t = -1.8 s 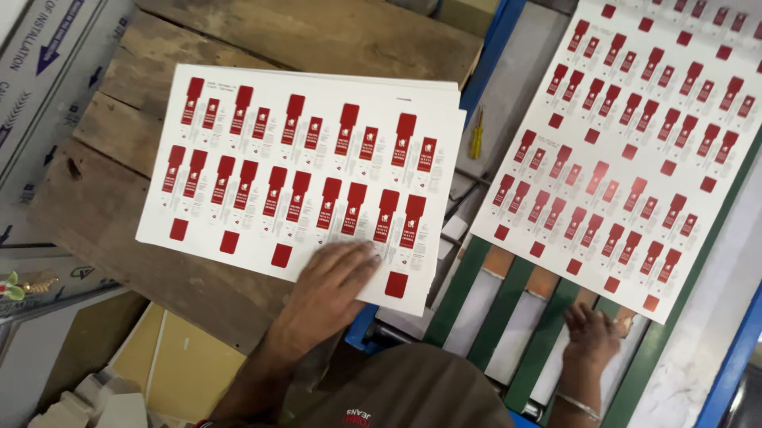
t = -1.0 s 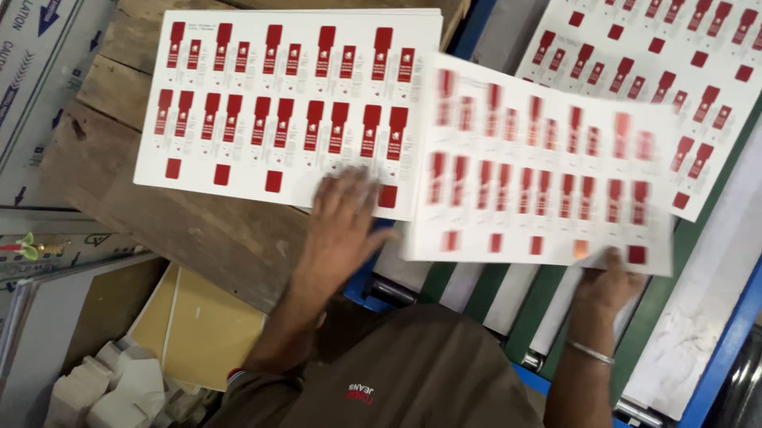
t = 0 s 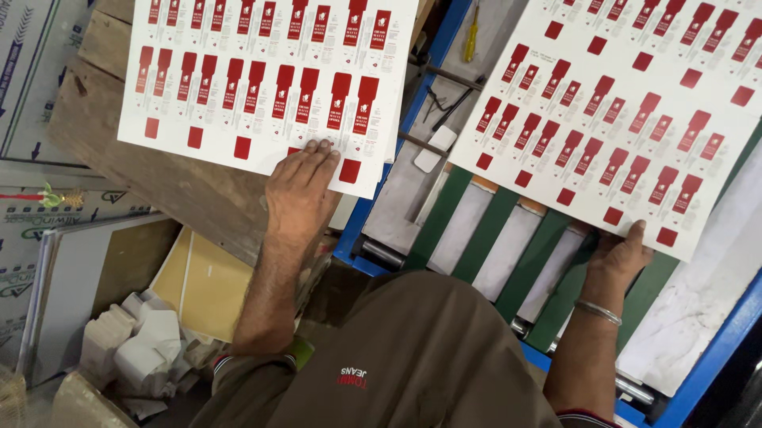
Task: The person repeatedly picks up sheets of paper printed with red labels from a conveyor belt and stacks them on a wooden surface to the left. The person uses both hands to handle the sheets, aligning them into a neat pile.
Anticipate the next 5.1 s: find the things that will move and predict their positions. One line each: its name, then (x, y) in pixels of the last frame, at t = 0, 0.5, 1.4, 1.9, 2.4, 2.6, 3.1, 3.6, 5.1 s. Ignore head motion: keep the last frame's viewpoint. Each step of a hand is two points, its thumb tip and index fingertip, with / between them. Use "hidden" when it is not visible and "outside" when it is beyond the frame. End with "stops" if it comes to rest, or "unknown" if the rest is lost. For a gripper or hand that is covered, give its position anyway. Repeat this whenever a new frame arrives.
white sheet with red labels: (605, 143) (635, 72) (635, 72) (635, 72) hidden hidden hidden hidden hidden
white sheet with red labels: (262, 77) (288, 65) (604, 174) (599, 155) (569, 109) (569, 109) (569, 109) (569, 109) hidden
white sheet with red labels: hidden (250, 103) (250, 103) (250, 103) (250, 103) (250, 103) (250, 103) (250, 103) (630, 81)
left hand: (333, 176)/(334, 153) (346, 177)/(350, 144) (349, 161)/(353, 139) (345, 169)/(348, 141) (332, 176)/(339, 136) (331, 178)/(336, 137) (320, 175)/(326, 136) (329, 181)/(335, 138) (329, 200)/(330, 165)
right hand: (645, 224)/(653, 211) (545, 214)/(540, 196) (637, 256)/(659, 245) (636, 234)/(641, 223) (637, 286)/(633, 257) (618, 303)/(607, 261) (601, 333)/(580, 257) (554, 322)/(524, 234) (688, 183)/(683, 170)

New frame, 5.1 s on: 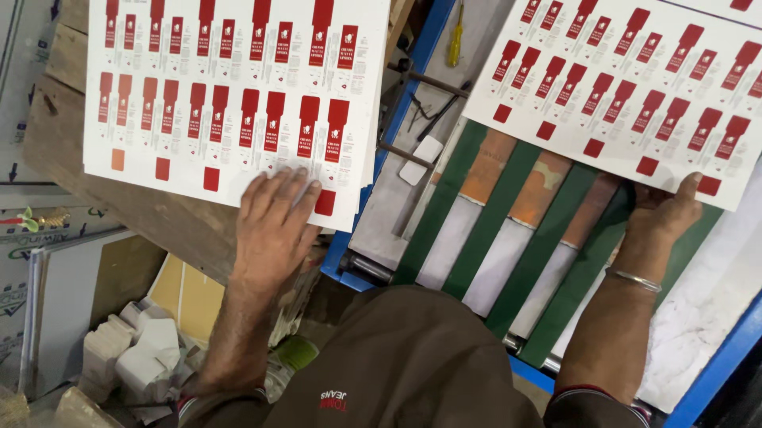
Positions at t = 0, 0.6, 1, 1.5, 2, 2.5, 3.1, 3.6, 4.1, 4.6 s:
white sheet with red labels: (625, 83) (664, 45) (664, 45) (664, 45) hidden hidden hidden hidden hidden hidden
white sheet with red labels: (232, 95) (225, 95) (366, 116) (618, 120) (614, 96) (695, 49) (695, 49) (695, 49) hidden hidden
white sheet with red labels: hidden hidden (232, 97) (232, 97) (232, 97) (226, 98) (545, 105) (604, 118) (667, 11) (667, 11)
white sheet with red labels: hidden hidden hidden hidden hidden hidden (240, 94) (240, 94) (235, 92) (508, 103)
left hand: (312, 218)/(310, 183) (259, 213)/(274, 177) (432, 240)/(428, 197) (313, 202)/(317, 172) (311, 220)/(313, 184) (275, 202)/(276, 169) (356, 219)/(339, 172) (320, 203)/(313, 175) (288, 194)/(296, 160) (403, 209)/(384, 158)
right hand: (692, 175)/(687, 160) (657, 142)/(646, 141) (460, 203)/(465, 172) (669, 208)/(688, 202) (665, 182)/(657, 169) (628, 161)/(613, 157) (608, 189)/(638, 168) (661, 199)/(673, 190) (556, 197)/(555, 187) (576, 190)/(606, 164)

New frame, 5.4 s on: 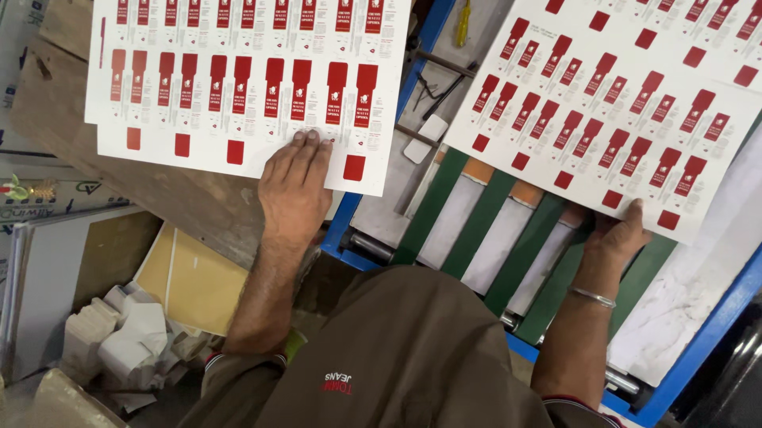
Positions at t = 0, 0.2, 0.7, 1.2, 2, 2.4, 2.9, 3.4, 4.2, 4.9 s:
white sheet with red labels: (601, 125) (601, 113) (625, 37) (625, 37) (625, 37) (625, 37) hidden hidden hidden hidden
white sheet with red labels: (246, 77) (238, 84) (376, 105) (594, 152) (592, 139) (637, 46) (637, 46) (637, 46) (637, 46) hidden
white sheet with red labels: hidden hidden (233, 76) (233, 76) (233, 76) (233, 67) (463, 117) (588, 172) (624, 50) (624, 50)
white sheet with red labels: hidden hidden hidden hidden hidden hidden (185, 70) (185, 70) (221, 82) (543, 127)
left hand: (318, 165)/(326, 141) (315, 169)/(319, 143) (459, 217)/(460, 169) (329, 156)/(327, 123) (327, 172)/(328, 143) (295, 160)/(302, 129) (403, 201)/(389, 154) (326, 154)/(333, 129) (291, 164)/(298, 127) (354, 182)/(343, 138)
right hand: (640, 200)/(650, 188) (639, 195)/(642, 184) (497, 194)/(503, 167) (653, 233)/(674, 224) (638, 228)/(641, 216) (560, 214)/(557, 201) (557, 201)/(582, 177) (630, 257)/(651, 247) (576, 224)/(578, 215) (612, 210)/(648, 190)

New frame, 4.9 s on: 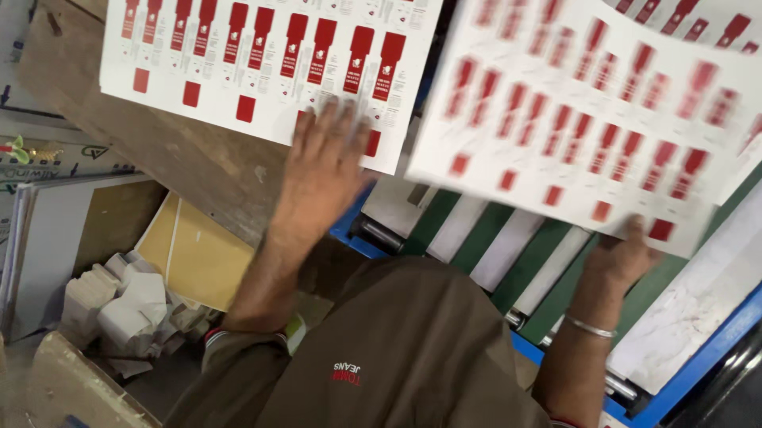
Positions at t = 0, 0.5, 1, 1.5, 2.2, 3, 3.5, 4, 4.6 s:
white sheet with red labels: (581, 125) (611, 171) (620, 151) outside outside outside hidden hidden hidden
white sheet with red labels: (262, 59) (262, 59) (262, 59) (267, 47) (581, 127) (611, 157) (635, 122) (635, 122) hidden
white sheet with red labels: hidden hidden hidden hidden (275, 47) (275, 47) (292, 44) (420, 48) (615, 153)
left hand: (375, 170)/(367, 123) (348, 144)/(355, 118) (343, 146)/(355, 120) (323, 151)/(339, 112) (377, 166)/(367, 119) (351, 136)/(351, 111) (344, 152)/(345, 118) (448, 138)/(462, 109) (411, 116)/(416, 70)
right hand: (632, 215)/(670, 197) (640, 262)/(665, 256) (652, 233)/(662, 218) (614, 226)/(609, 221) (638, 218)/(665, 204) (654, 243)/(674, 234) (636, 222)/(634, 216) (496, 188)/(495, 156) (646, 203)/(654, 207)

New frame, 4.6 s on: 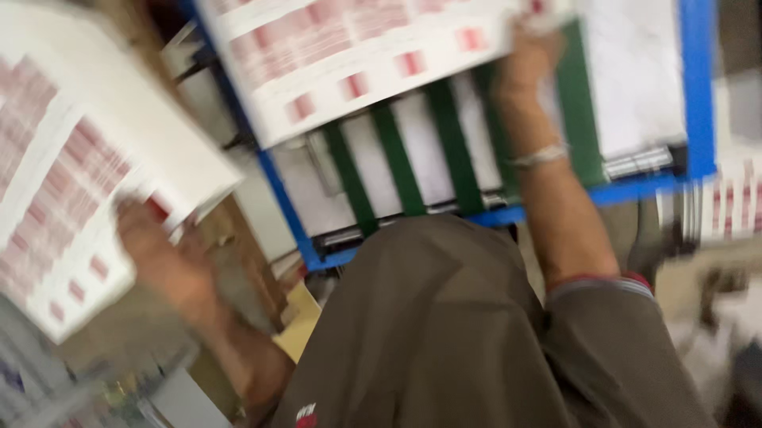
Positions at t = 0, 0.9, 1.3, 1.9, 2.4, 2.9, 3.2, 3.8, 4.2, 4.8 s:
white sheet with red labels: (381, 45) (276, 43) (201, 68) (201, 68) (201, 68) (201, 68) (201, 68) (201, 68) (201, 68) hidden
white sheet with red labels: (71, 190) (71, 190) (91, 256) (178, 188) (388, 17) (372, 4) outside outside stops
white sheet with red labels: hidden hidden hidden (62, 267) (62, 267) (62, 267) (62, 267) (24, 302) (197, 189) (308, 63)
left hand: (191, 217)/(141, 201) (152, 262)/(120, 249) (150, 273)/(120, 257) (237, 261)/(202, 235) (154, 283)/(100, 273) (137, 285)/(114, 275) (138, 291)/(108, 279) (156, 325)/(123, 311) (209, 313)/(161, 285) (154, 300)/(123, 287)
right hand: (510, 8)/outside (471, 13)/outside (463, 18)/(460, 4) (272, 246)/(256, 207) (467, 68)/(483, 34) (448, 55)/(461, 21) (465, 47)/(462, 34) (341, 234)/(335, 213) (362, 157)/(367, 113) (487, 68)/(506, 39)

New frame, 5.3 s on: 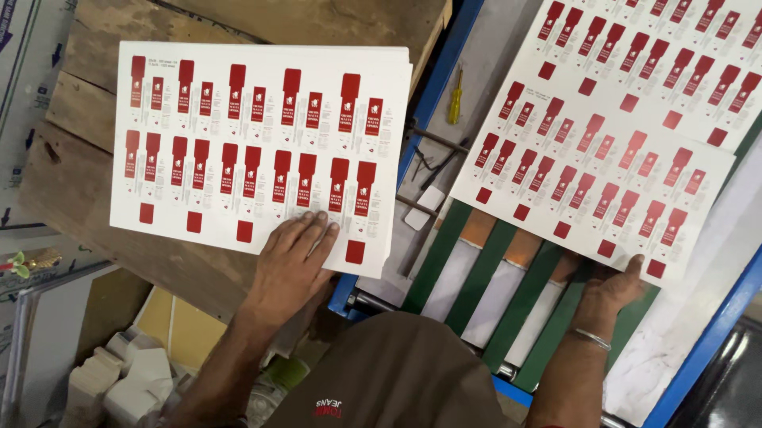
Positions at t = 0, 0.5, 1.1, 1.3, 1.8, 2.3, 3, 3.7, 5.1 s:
white sheet with red labels: (592, 178) (628, 161) (628, 161) (628, 161) (628, 161) (628, 161) hidden hidden hidden
white sheet with red labels: (258, 152) (240, 180) (459, 197) (583, 230) (587, 267) (668, 326) (668, 326) (668, 326) hidden
white sheet with red labels: hidden hidden (247, 157) (247, 157) (247, 157) (247, 157) (337, 175) (578, 222) (589, 125)
left hand: (329, 266)/(332, 227) (292, 274)/(298, 236) (383, 310)/(366, 256) (336, 280)/(328, 239) (322, 263)/(326, 241) (327, 277)/(328, 246) (400, 287)/(402, 260) (336, 262)/(335, 236) (341, 262)/(339, 236)
right hand: (641, 257)/(641, 242) (590, 250)/(584, 243) (555, 267)/(585, 244) (620, 277)/(646, 267) (613, 268)/(630, 257) (609, 245)/(611, 234) (455, 295)/(445, 257) (603, 296)/(615, 282) (644, 193)/(659, 175)

